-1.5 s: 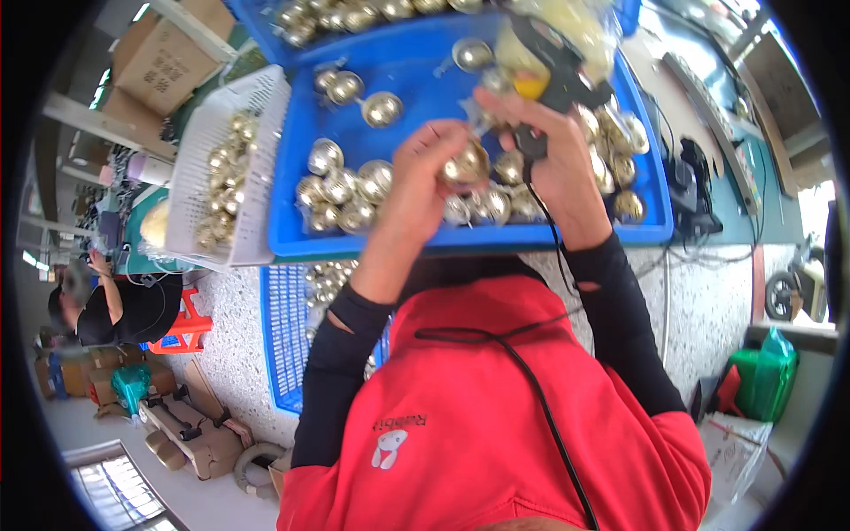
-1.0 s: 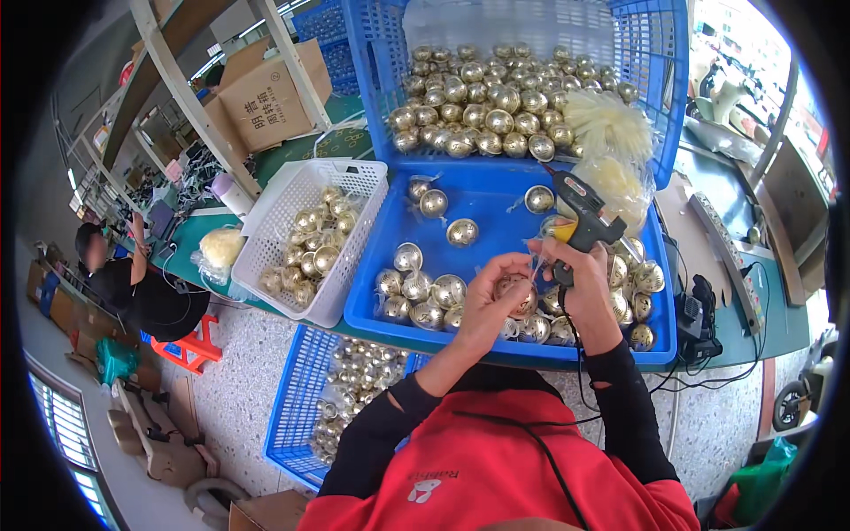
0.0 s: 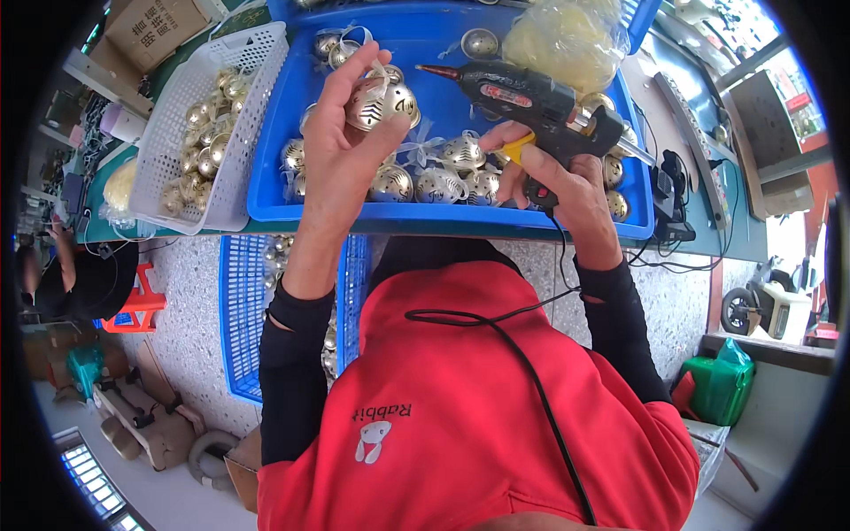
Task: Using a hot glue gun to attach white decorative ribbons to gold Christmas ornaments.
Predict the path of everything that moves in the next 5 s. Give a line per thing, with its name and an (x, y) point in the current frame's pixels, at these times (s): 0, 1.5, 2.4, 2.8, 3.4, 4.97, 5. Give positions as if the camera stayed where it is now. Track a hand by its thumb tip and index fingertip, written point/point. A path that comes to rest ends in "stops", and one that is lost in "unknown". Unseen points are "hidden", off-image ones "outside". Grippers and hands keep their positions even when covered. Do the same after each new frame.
black hot glue gun with yellow trigger: (542, 109) (534, 127) (567, 131) (579, 134) (552, 101) (506, 81) (506, 82)
gold Joy bell ornament: (381, 106) (399, 120) (380, 136) (412, 135) (382, 84) (458, 144) (458, 145)
sheer white ribbon bow: hidden hidden (417, 156) (427, 161) (451, 91) (477, 128) (477, 130)
left hand: (405, 115)/(374, 46) (438, 136)/(387, 49) (405, 129)/(370, 101) (447, 130)/(416, 112) (366, 48)/(397, 56) (459, 127)/(459, 111) (462, 127)/(459, 112)
right hand: (533, 143)/(509, 133) (512, 160)/(507, 160) (543, 139)/(513, 131) (550, 121)/(534, 125) (493, 117)/(507, 93) (497, 122)/(514, 111) (497, 122)/(515, 112)

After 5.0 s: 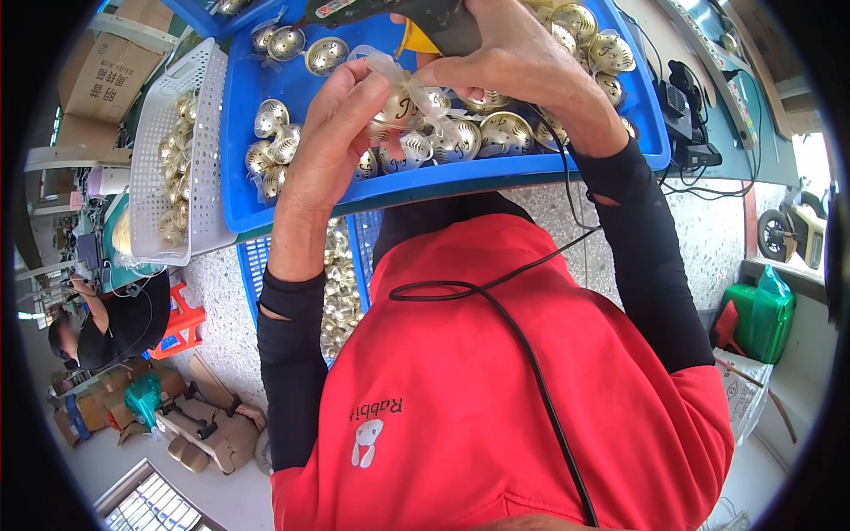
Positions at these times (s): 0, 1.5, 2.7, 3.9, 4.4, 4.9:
black hot glue gun with yellow trigger: (425, 16) (513, 27) (567, 6) (522, 23) (539, 12) (493, 9)
gold Joy bell ornament: (397, 102) (389, 109) (378, 105) (391, 121) (372, 109) (405, 129)
sheer white ribbon bow: (406, 81) (397, 82) (381, 77) (394, 90) (374, 80) (415, 101)
left hand: (386, 83)/(396, 64) (372, 81)/(374, 65) (345, 73)/(369, 51) (368, 84)/(372, 66) (345, 76)/(347, 50) (392, 98)/(406, 57)
right hand: (424, 65)/(452, 46) (444, 38)/(455, 16) (505, 31)/(487, 14) (450, 30)/outside (483, 47)/(482, 25) (431, 19)/(439, 6)

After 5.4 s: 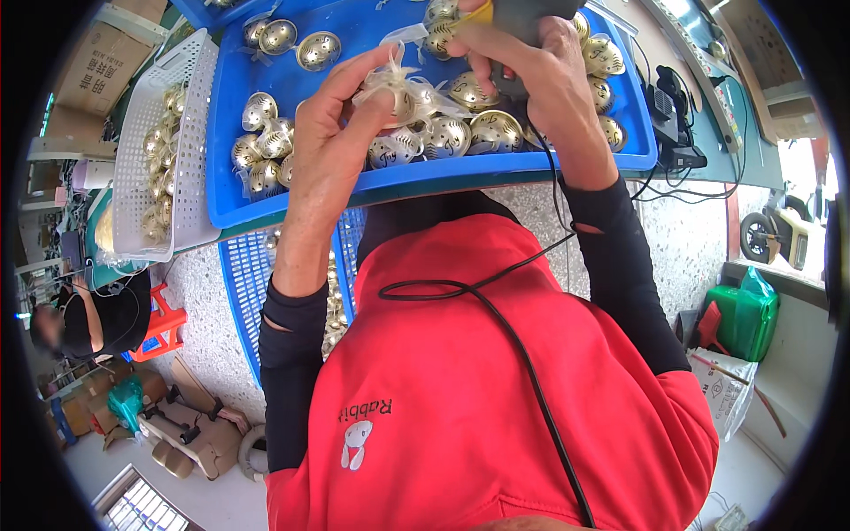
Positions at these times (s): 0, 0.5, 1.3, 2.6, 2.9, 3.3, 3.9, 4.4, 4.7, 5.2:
black hot glue gun with yellow trigger: (521, 16) (483, 31) (503, 30) (501, 38) (500, 71) (498, 84) (477, 84) (532, 62) (491, 77) (479, 74)
gold Joy bell ornament: (386, 100) (378, 103) (377, 105) (379, 117) (364, 111) (363, 109) (355, 107) (351, 106) (359, 114) (350, 103)
sheer white ribbon bow: (396, 77) (386, 76) (391, 79) (374, 85) (355, 74) (361, 76) (346, 74) (343, 75) (346, 75) (345, 63)
left hand: (390, 91)/(396, 51) (388, 95)/(384, 48) (385, 105)/(375, 43) (358, 111)/(364, 63) (340, 103)/(346, 53) (354, 99)/(348, 47) (340, 98)/(319, 53) (329, 101)/(306, 69) (337, 103)/(319, 68) (334, 100)/(307, 69)
right hand: (462, 11)/(464, 4) (413, 53)/(427, 35) (432, 49)/(443, 18) (456, 53)/(449, 43) (480, 118)/(468, 112) (481, 135)/(469, 126) (460, 130)/(453, 129) (520, 120)/(502, 106) (480, 132)/(471, 125) (464, 128)/(457, 129)

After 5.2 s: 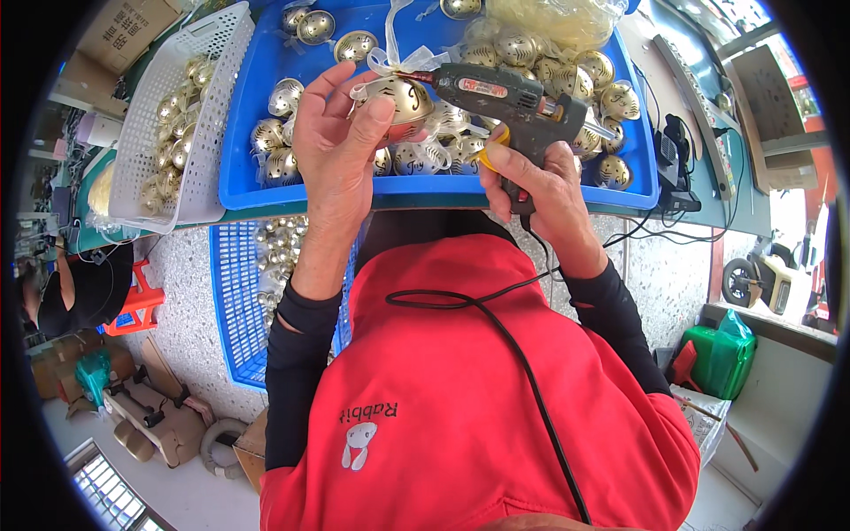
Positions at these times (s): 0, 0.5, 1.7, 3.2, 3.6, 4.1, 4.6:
black hot glue gun with yellow trigger: (518, 104) (525, 109) (547, 92) (604, 40) (571, 21) (555, 22) outside
gold Joy bell ornament: (394, 108) (381, 102) (167, 151) hidden hidden hidden hidden
gold Joy bell ornament: (355, 48) (355, 48) (355, 48) (319, 40) (314, 56) (355, 65) (378, 19)
left hand: (383, 101)/(355, 65) (383, 106)/(350, 69) (161, 147)/(157, 153) (341, 34)/(323, 23) (322, 54)/(302, 27) (383, 83)/(362, 50) (429, 35)/outside
right hand: (496, 151)/(487, 151) (502, 161)/(494, 155) (540, 125)/(524, 118) (541, 28)/(539, 10) (525, 44)/(519, 27) (518, 57)/(516, 39) (485, 3)/outside

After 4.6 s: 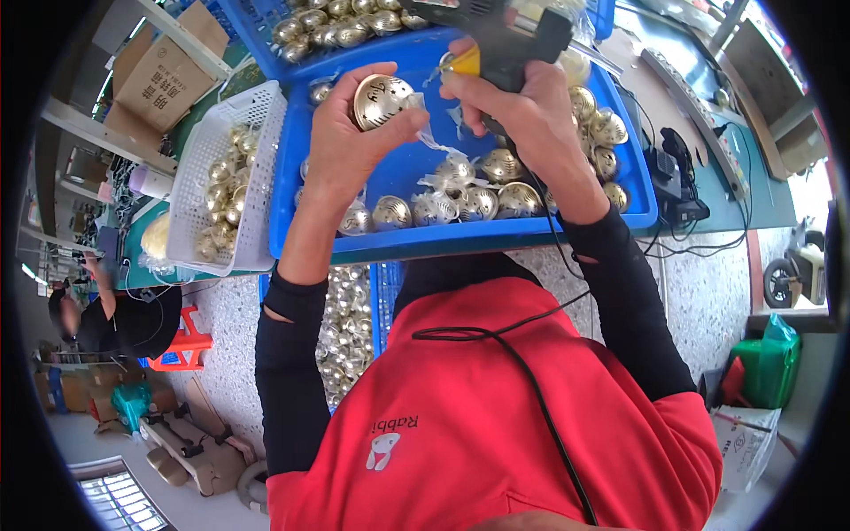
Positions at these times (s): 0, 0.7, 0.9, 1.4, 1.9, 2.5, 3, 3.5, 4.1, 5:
black hot glue gun with yellow trigger: (502, 37) (506, 83) (511, 86) (518, 89) (522, 98) (516, 111) (525, 113) (516, 180) (514, 173) (579, 144)
gold Joy bell ornament: (384, 104) (431, 152) (437, 154) (438, 162) (438, 170) (435, 183) (435, 195) (403, 193) (404, 190) (399, 169)
left hand: (424, 113)/(397, 72) (403, 113)/(444, 126) (406, 116)/(449, 133) (459, 146)/(452, 140) (457, 158)/(450, 142) (440, 160)/(446, 148) (454, 196)/(452, 152) (428, 200)/(405, 142) (431, 200)/(404, 137) (393, 155)/(394, 152)
right hand: (455, 82)/(455, 57) (457, 87)/(463, 71) (466, 77)/(473, 67) (482, 75)/(488, 68) (495, 76)/(493, 80) (490, 82)/(490, 87) (490, 107)/(492, 102) (506, 216)/(498, 211) (504, 210)/(503, 208) (556, 176)/(539, 157)

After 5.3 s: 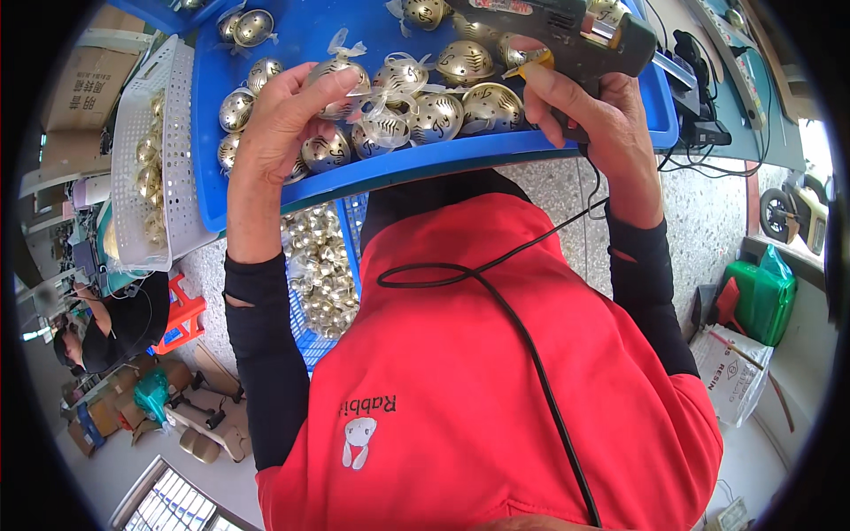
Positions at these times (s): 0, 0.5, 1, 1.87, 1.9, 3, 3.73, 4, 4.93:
black hot glue gun with yellow trigger: (574, 33) (557, 32) (511, 16) (455, 18) (453, 21) (481, 20) (480, 32) (479, 43) (497, 44)
gold Joy bell ornament: (337, 88) (324, 76) (321, 81) (289, 107) (290, 106) (366, 115) (375, 123) (381, 129) (338, 80)
sheer white ribbon bow: (380, 98) (380, 64) (392, 69) (383, 87) (384, 83) (380, 86) (384, 94) (379, 101) (306, 50)
left hand: (353, 75)/(350, 78) (324, 59)/(341, 59) (312, 70)/(339, 52) (308, 125)/(276, 43) (308, 124)/(276, 42) (367, 110)/(368, 69) (355, 101)/(385, 75) (347, 93)/(384, 76) (316, 88)/(346, 49)
right hand: (537, 74)/(513, 45) (493, 78)/(489, 40) (448, 49)/(442, 31) (426, 40)/(400, 51) (425, 41)/(401, 50) (400, 63)/(400, 20) (404, 93)/(396, 40) (404, 87)/(402, 50) (466, 111)/(461, 84)

